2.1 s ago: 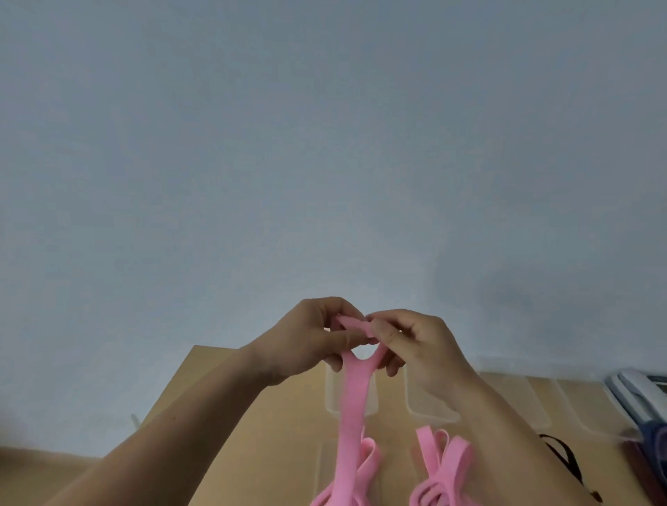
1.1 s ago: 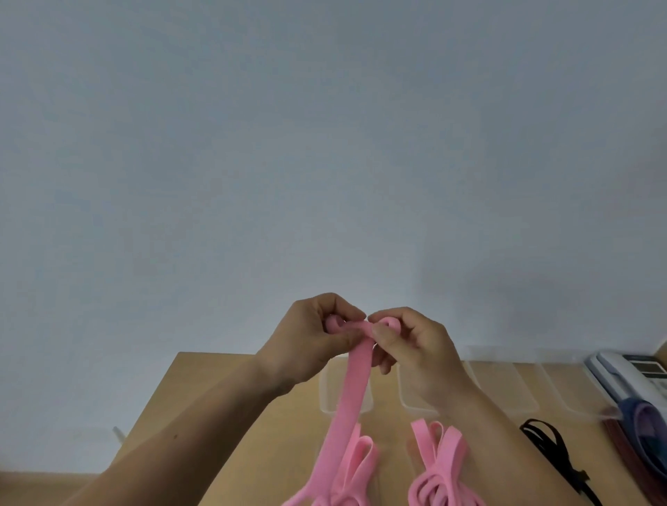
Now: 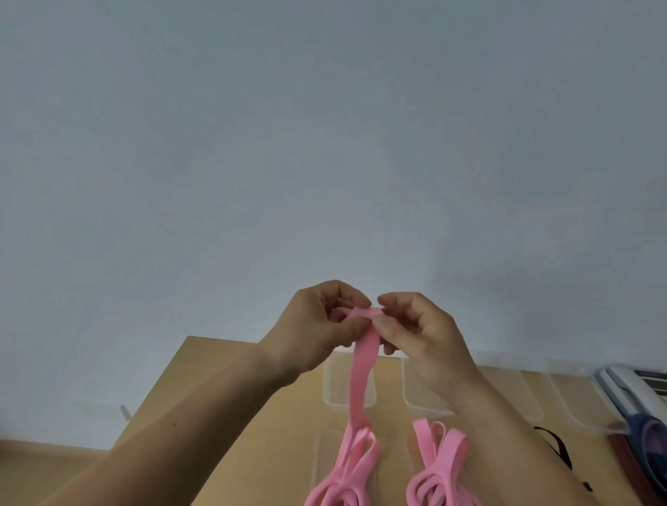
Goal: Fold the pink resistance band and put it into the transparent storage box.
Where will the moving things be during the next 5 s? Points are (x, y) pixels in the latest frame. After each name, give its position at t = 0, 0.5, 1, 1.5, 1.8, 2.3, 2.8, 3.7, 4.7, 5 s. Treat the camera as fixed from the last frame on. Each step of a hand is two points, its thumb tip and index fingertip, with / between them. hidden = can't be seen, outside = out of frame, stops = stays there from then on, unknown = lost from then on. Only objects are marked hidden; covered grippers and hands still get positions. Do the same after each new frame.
pink resistance band: (365, 349) (371, 345) (371, 338) (375, 354) (375, 324) (378, 349) (381, 334) (382, 331) (380, 341) (388, 344)
left hand: (366, 323)/(365, 314) (374, 326)/(361, 318) (371, 331)/(365, 310) (375, 334)/(370, 321) (382, 331)/(373, 318) (375, 339)/(377, 328) (383, 339)/(374, 332) (382, 346)/(374, 337) (381, 363)/(377, 349) (384, 352)/(380, 343)
right hand: (372, 319)/(375, 305) (375, 324)/(380, 308) (381, 322)/(377, 304) (374, 328)/(379, 311) (372, 330)/(382, 310) (383, 320)/(381, 329) (377, 345)/(384, 320) (380, 341)/(386, 315) (390, 337)/(388, 327) (380, 363)/(389, 332)

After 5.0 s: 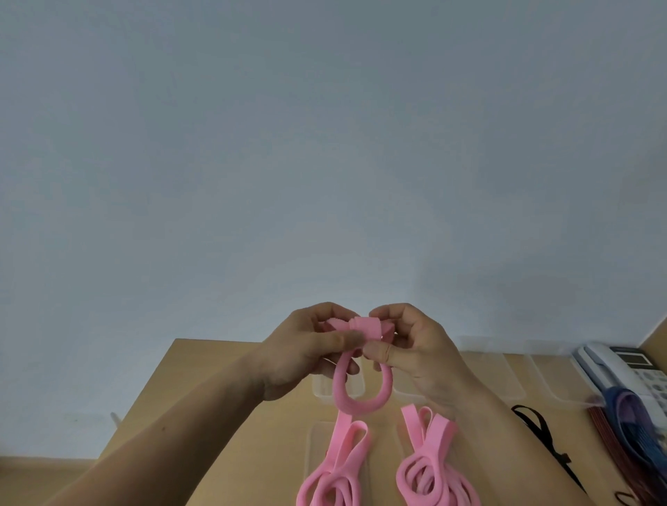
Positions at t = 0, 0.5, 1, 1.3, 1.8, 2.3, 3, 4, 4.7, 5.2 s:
pink resistance band: (367, 332) (358, 349) (367, 340) (363, 339) (354, 345) (358, 345) (306, 342) (338, 364) (327, 357) (334, 353)
left hand: (363, 339)/(360, 332) (348, 366)/(364, 332) (358, 346)/(361, 329) (353, 341)/(350, 335) (351, 321)/(348, 308) (355, 338)/(348, 338) (289, 337)/(293, 332) (329, 349)/(329, 362) (316, 361)/(313, 355) (322, 362)/(325, 350)
right hand: (360, 350)/(368, 320) (364, 340)/(360, 334) (355, 353)/(371, 332) (356, 352)/(370, 338) (358, 343)/(366, 334) (351, 351)/(364, 337) (311, 338)/(311, 324) (343, 380)/(344, 362) (347, 368)/(343, 358) (338, 354)/(341, 350)

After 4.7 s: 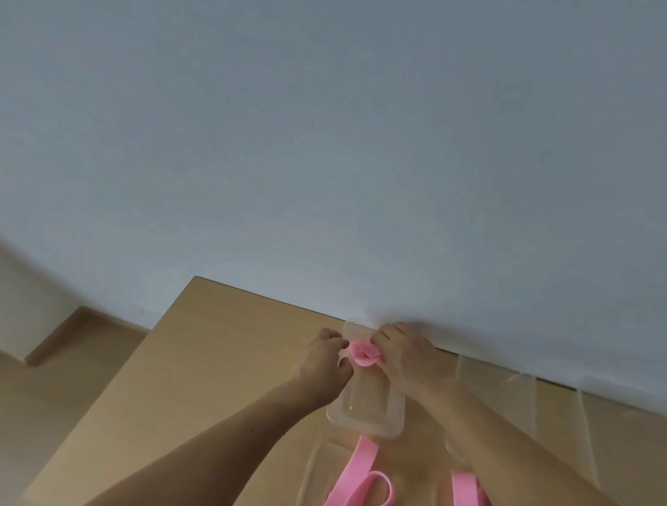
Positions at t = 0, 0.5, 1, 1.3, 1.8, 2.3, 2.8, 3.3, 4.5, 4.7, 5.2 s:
pink resistance band: (362, 353) (371, 351) stops
pink resistance band: (370, 487) (370, 487) (370, 487) (370, 487) (370, 487) outside (361, 492) outside (378, 505) outside (369, 466)
left hand: (343, 358)/(344, 341) (351, 362)/(362, 341) (357, 368)/(365, 345) (347, 369)/(360, 335) (306, 484)/(332, 448) outside/(330, 503) outside outside outside outside outside
right hand: (387, 374)/(384, 361) (377, 358)/(383, 347) (385, 390)/(390, 362) (378, 382)/(387, 342) outside outside outside outside outside outside outside

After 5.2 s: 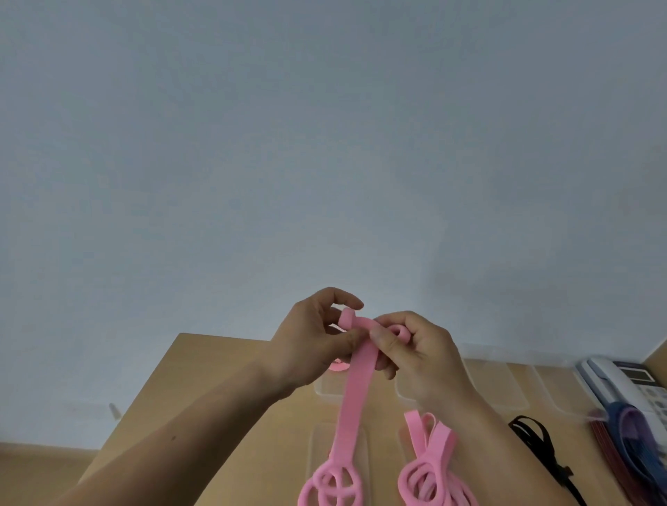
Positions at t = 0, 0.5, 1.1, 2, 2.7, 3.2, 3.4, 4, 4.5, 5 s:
left hand: (360, 331)/(357, 312) (370, 339)/(363, 345) (366, 355)/(360, 333) (354, 360)/(353, 346) (355, 367)/(348, 347) (358, 363)/(354, 346) (362, 366)/(355, 342) (357, 362)/(353, 343) (355, 365)/(348, 347) (360, 363)/(359, 357)
right hand: (370, 329)/(370, 331) (373, 347)/(368, 339) (377, 346)/(375, 339) (369, 355)/(370, 337) (362, 357)/(364, 342) (366, 342)/(362, 351) (363, 351)/(366, 352) (362, 372)/(365, 348) (354, 349)/(360, 353) (364, 378)/(369, 350)

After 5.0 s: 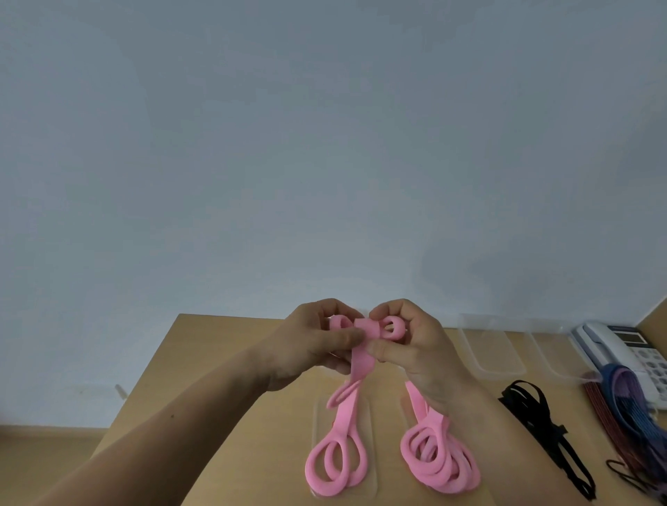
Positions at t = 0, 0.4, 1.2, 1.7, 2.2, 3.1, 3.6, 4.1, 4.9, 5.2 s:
pink resistance band: (365, 337) (363, 344) (362, 350) (362, 339) (365, 335) (361, 343) (371, 336) (370, 333) (369, 340) (363, 327)
left hand: (363, 335)/(361, 329) (358, 342)/(360, 321) (362, 333)/(354, 328) (359, 348)/(356, 316) (359, 334)/(355, 336) (351, 350)/(361, 327) (361, 340)/(363, 325) (364, 333)/(356, 331) (369, 324)/(369, 321) (363, 322)/(365, 315)
right hand: (367, 349)/(371, 322) (372, 322)/(368, 335) (363, 348)/(368, 321) (370, 327)/(367, 343) (361, 343)/(369, 331) (362, 334)/(361, 335) (365, 349)/(374, 318) (368, 333)/(376, 315) (367, 343)/(369, 317) (386, 344)/(380, 314)

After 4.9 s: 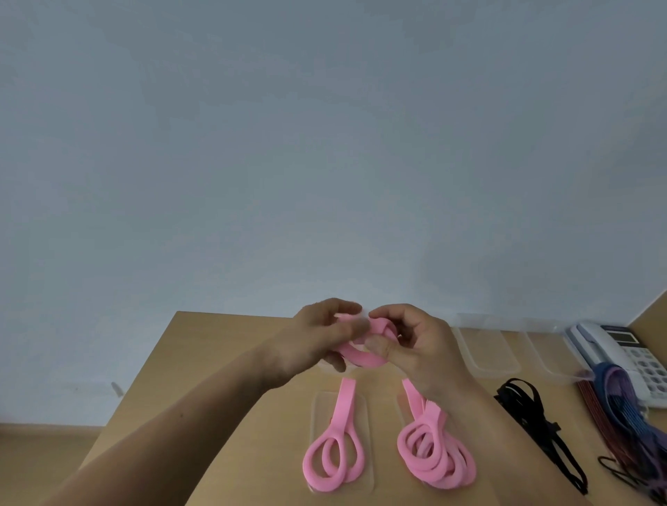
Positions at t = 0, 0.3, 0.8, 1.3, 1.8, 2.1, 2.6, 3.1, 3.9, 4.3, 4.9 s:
pink resistance band: (368, 336) (362, 324) (349, 318) (333, 325) (314, 333) (305, 338) (322, 360) (338, 333) stops
left hand: (368, 321)/(368, 318) (362, 319)/(364, 312) (349, 318)/(348, 300) (343, 332)/(342, 314) (311, 330)/(305, 320) (286, 323)/(284, 323) (313, 348)/(310, 351) (327, 323)/(323, 323) (326, 333)/(328, 333) (324, 348)/(327, 336) (326, 333)/(330, 319)
right hand: (367, 339)/(368, 314) (384, 340)/(379, 311) (366, 328)/(371, 311) (340, 330)/(339, 301) (324, 320)/(315, 313) (311, 320)/(299, 314) (323, 352)/(322, 339) (346, 344)/(342, 330) (343, 362)/(337, 332) (351, 344)/(350, 339) (358, 339)/(355, 324)

